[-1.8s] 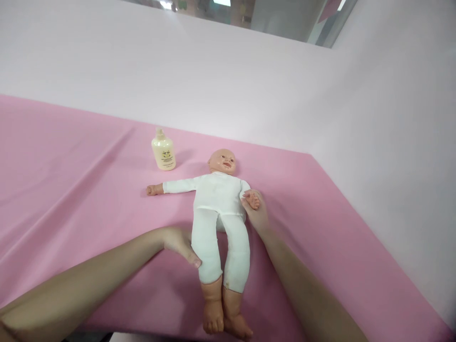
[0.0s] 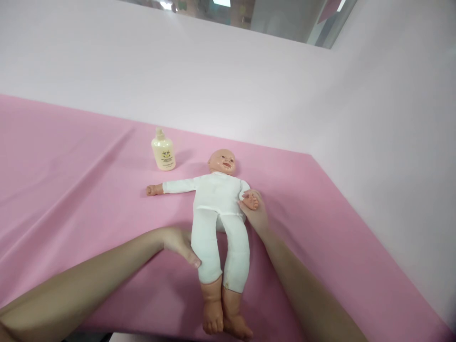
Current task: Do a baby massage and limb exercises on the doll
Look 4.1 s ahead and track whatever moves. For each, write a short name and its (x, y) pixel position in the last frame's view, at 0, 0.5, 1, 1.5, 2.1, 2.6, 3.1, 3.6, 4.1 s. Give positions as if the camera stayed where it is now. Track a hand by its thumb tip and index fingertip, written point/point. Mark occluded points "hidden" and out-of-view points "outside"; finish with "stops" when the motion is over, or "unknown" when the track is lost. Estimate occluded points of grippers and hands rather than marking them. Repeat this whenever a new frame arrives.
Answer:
left hand: (194, 269)/(214, 263) (196, 269)/(215, 263) (198, 267)/(215, 263) (194, 270)/(215, 263) (195, 236)/(200, 252) (203, 214)/(208, 225) (189, 189)/(190, 192) (163, 175)/(172, 173) (178, 180)/(177, 176)
right hand: (241, 201)/(243, 197) (244, 196)/(244, 196) (240, 200)/(243, 197) (240, 200)/(243, 197) (243, 198)/(244, 197) (252, 193)/(250, 193) (272, 187)/(283, 186) (271, 192)/(290, 189) (241, 194)/(243, 182)

